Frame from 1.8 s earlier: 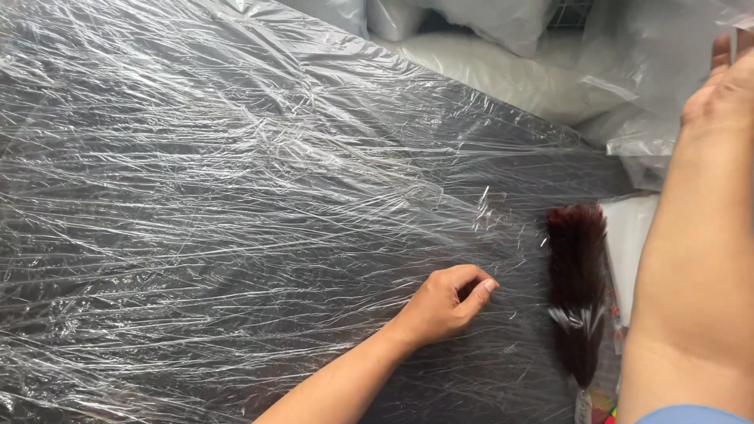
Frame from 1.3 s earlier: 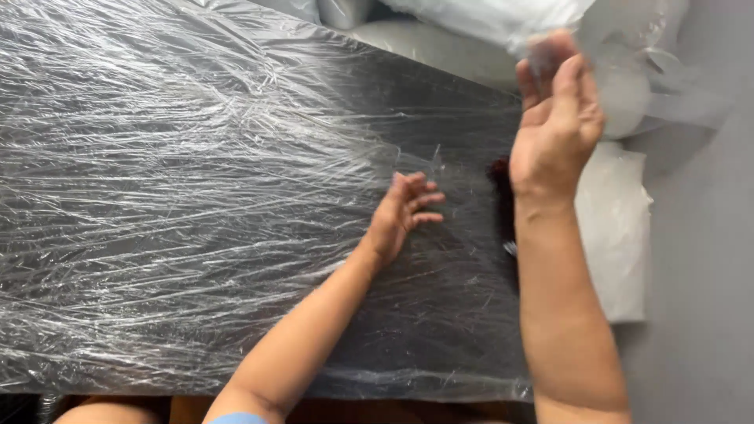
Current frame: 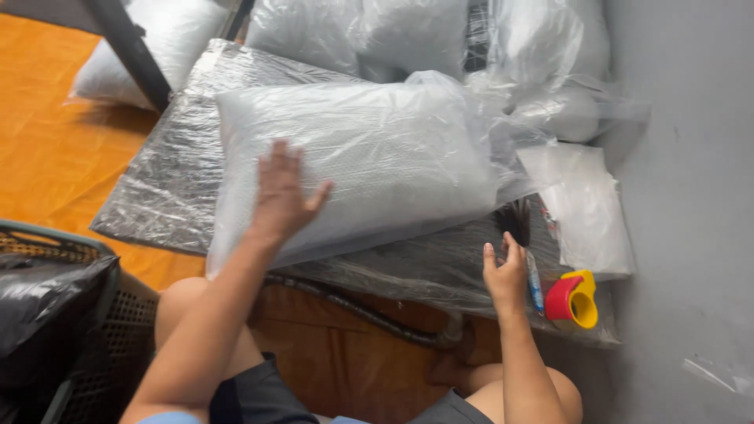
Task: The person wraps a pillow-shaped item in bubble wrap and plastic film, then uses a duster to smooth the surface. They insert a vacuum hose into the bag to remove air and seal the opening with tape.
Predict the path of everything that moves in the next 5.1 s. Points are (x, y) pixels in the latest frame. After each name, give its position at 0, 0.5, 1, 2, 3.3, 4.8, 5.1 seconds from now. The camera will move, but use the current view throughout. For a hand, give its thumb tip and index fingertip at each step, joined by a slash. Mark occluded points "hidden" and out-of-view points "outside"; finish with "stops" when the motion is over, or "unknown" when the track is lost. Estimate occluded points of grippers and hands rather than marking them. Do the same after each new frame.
white pillow in clear plastic bag: (359, 165) (363, 160) (346, 157) (356, 169) (361, 163) (343, 147) (343, 147)
dark feather duster: (516, 224) (516, 224) (528, 231) (391, 181) (375, 155) (301, 190) (318, 225)
left hand: (333, 187)/(301, 152) (369, 211)/(343, 164) (300, 161)/(267, 135) (227, 129)/(234, 155) (253, 139)/(250, 155) (290, 171)/(277, 140) (145, 125)/(169, 125)
right hand: (489, 246)/(507, 234) (448, 233)/(464, 199) (521, 263)/(546, 261) (424, 273)/(428, 256) (438, 209)/(440, 188) (378, 240)/(372, 211) (391, 284)/(390, 267)

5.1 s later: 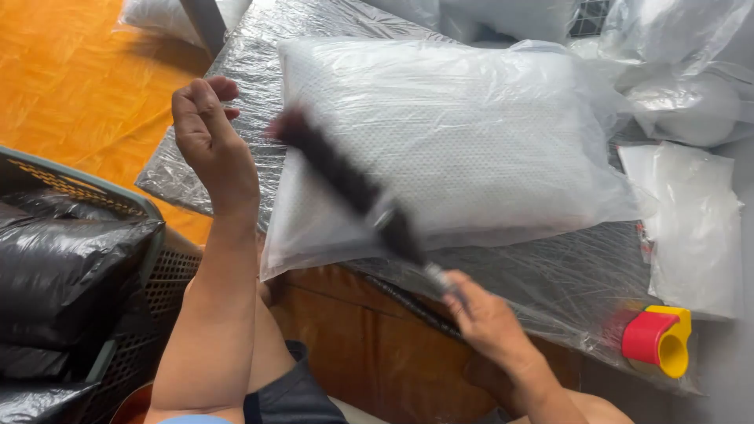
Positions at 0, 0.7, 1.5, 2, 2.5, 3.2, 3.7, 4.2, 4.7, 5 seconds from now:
white pillow in clear plastic bag: (442, 141) (442, 141) (449, 149) (449, 163) (424, 182) (425, 178) (458, 168) (455, 167) (472, 92) (473, 139)
dark feather duster: (371, 206) (543, 227) (715, 180) (686, 184) (625, 163) (613, 144) (701, 117) (624, 125) outside outside
left hand: (197, 87)/(227, 87) (221, 89)/(237, 98) (347, 125)/(311, 120) (341, 125)/(311, 121) (360, 145)/(326, 128) (332, 119)/(310, 113) (310, 88)/(284, 113) (345, 90)/(338, 117) (264, 111)/(263, 85) (306, 94)/(302, 99)
right hand: (453, 295)/(453, 274) (470, 305)/(456, 312) (583, 211)/(587, 224) (561, 271)/(566, 271) (598, 274)/(626, 249) (641, 228)/(651, 222) (628, 204)/(618, 217) (591, 189)/(575, 197) (664, 215)/(684, 203) (694, 248)/(688, 260)

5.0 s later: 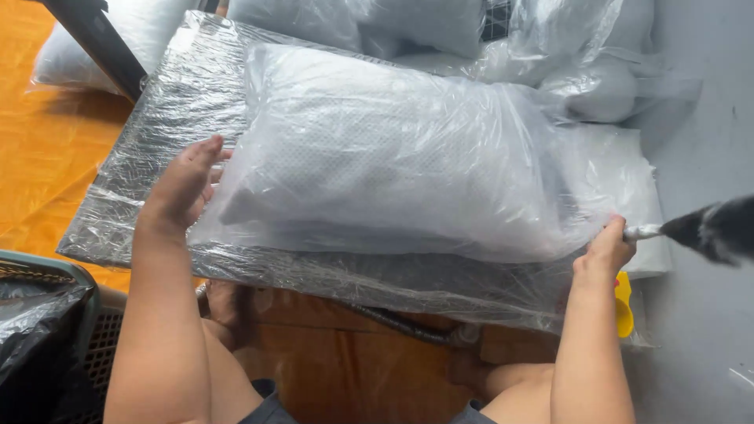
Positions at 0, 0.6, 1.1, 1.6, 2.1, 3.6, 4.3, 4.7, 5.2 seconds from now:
white pillow in clear plastic bag: (395, 153) (380, 156) (385, 152) (385, 151) (383, 157) (383, 157) (383, 157) (383, 157) (374, 150)
dark feather duster: (716, 231) (577, 135) (347, 201) (557, 179) (601, 206) (559, 215) (440, 181) (496, 138) (301, 165)
left hand: (219, 136)/(222, 140) (236, 135)/(238, 146) (212, 119)/(247, 143) (276, 149)/(243, 143) (325, 181)/(295, 141) (324, 186)/(302, 147) (166, 122)/(185, 131) (287, 171)/(267, 153) (354, 238)/(335, 203)
right hand: (614, 219)/(611, 231) (509, 238)/(513, 239) (402, 301)/(404, 265) (594, 264)/(588, 249) (606, 267)/(621, 255) (557, 286)/(562, 271) (450, 280)/(456, 266) (486, 248)/(506, 235) (412, 223)/(408, 194)

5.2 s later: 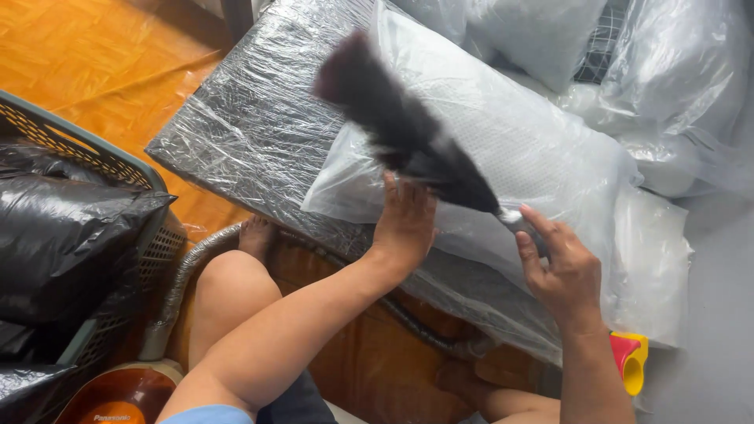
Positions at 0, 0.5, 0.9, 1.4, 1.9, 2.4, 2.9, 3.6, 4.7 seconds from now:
white pillow in clear plastic bag: (477, 153) (476, 170) (479, 169) (454, 155) (474, 161) (479, 173) (482, 153) (515, 173) (477, 205)
dark feather duster: (424, 147) (388, 122) (454, 63) (456, 184) (652, 228) (460, 68) (615, 208) (657, 250) (583, 243)
left hand: (432, 230)/(425, 191) (428, 216)/(431, 180) (442, 229)/(430, 180) (345, 83)/(347, 101) (408, 166)/(379, 129) (409, 178)/(379, 151) (415, 172)/(378, 150) (412, 173)/(382, 140) (418, 160)/(381, 148)
right hand: (517, 236)/(522, 208) (515, 152)/(511, 124) (537, 129)/(545, 111) (502, 278)/(510, 261) (648, 286)/(662, 287) (537, 142)/(535, 119) (636, 293)/(639, 287) (597, 322)/(600, 332) (601, 334)/(569, 343)

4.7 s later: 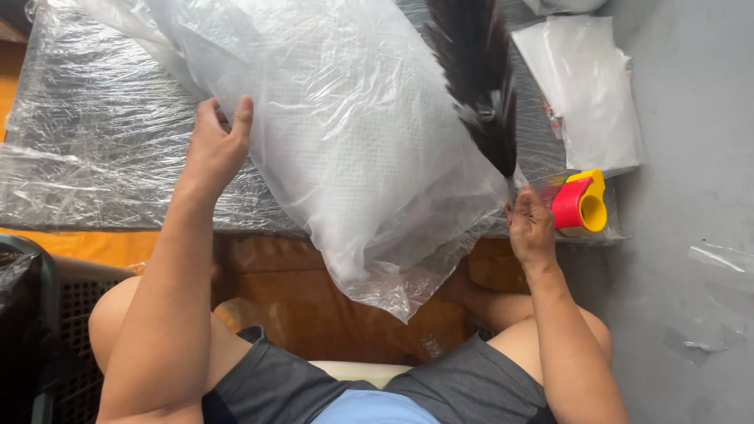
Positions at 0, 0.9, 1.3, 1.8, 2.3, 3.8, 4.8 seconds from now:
white pillow in clear plastic bag: (348, 118) (345, 112) (338, 110) (296, 126) (295, 128) (300, 107) (305, 119)
dark feather duster: (483, 106) (563, 69) (493, 59) (415, 138) (391, 158) (415, 81) (457, 62)
left hand: (252, 99)/(222, 104) (277, 133)/(236, 138) (308, 141)/(259, 134) (206, 97)/(174, 84) (198, 85)/(179, 85) (220, 102)/(197, 111) (211, 101)/(204, 109)
right hand: (529, 191)/(509, 212) (512, 171)/(523, 173) (472, 159)/(479, 175) (460, 219)/(469, 235) (442, 236)/(465, 242) (405, 210)/(408, 221) (479, 174)/(474, 182)

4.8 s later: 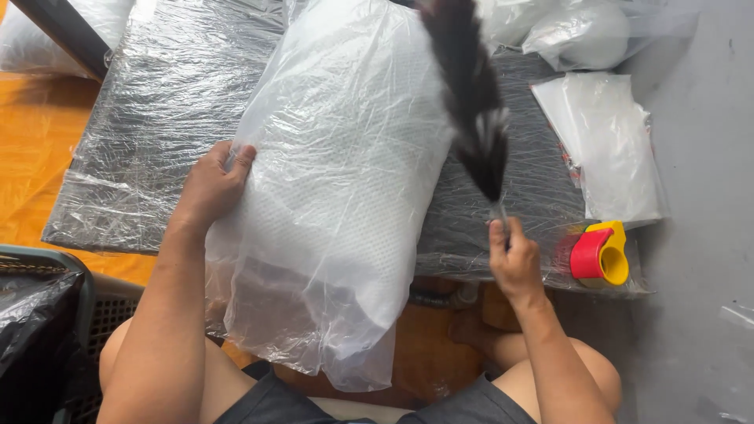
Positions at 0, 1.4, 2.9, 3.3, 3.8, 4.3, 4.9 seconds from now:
white pillow in clear plastic bag: (336, 165) (329, 168) (321, 189) (341, 176) (362, 164) (408, 167) (344, 155)
dark feather duster: (479, 118) (445, 128) (495, 24) (519, 105) (490, 127) (600, 90) (506, 83)
left hand: (253, 145)/(245, 150) (214, 142)/(244, 145) (211, 150)/(212, 161) (274, 177)/(246, 151) (282, 176)/(265, 164) (280, 189)/(280, 186) (379, 333)/(386, 318)
right hand: (498, 223)/(493, 230) (487, 224)/(488, 222) (528, 98)/(558, 108) (528, 176)/(532, 193) (465, 210)/(459, 222) (517, 192)/(507, 206) (451, 220)/(464, 205)

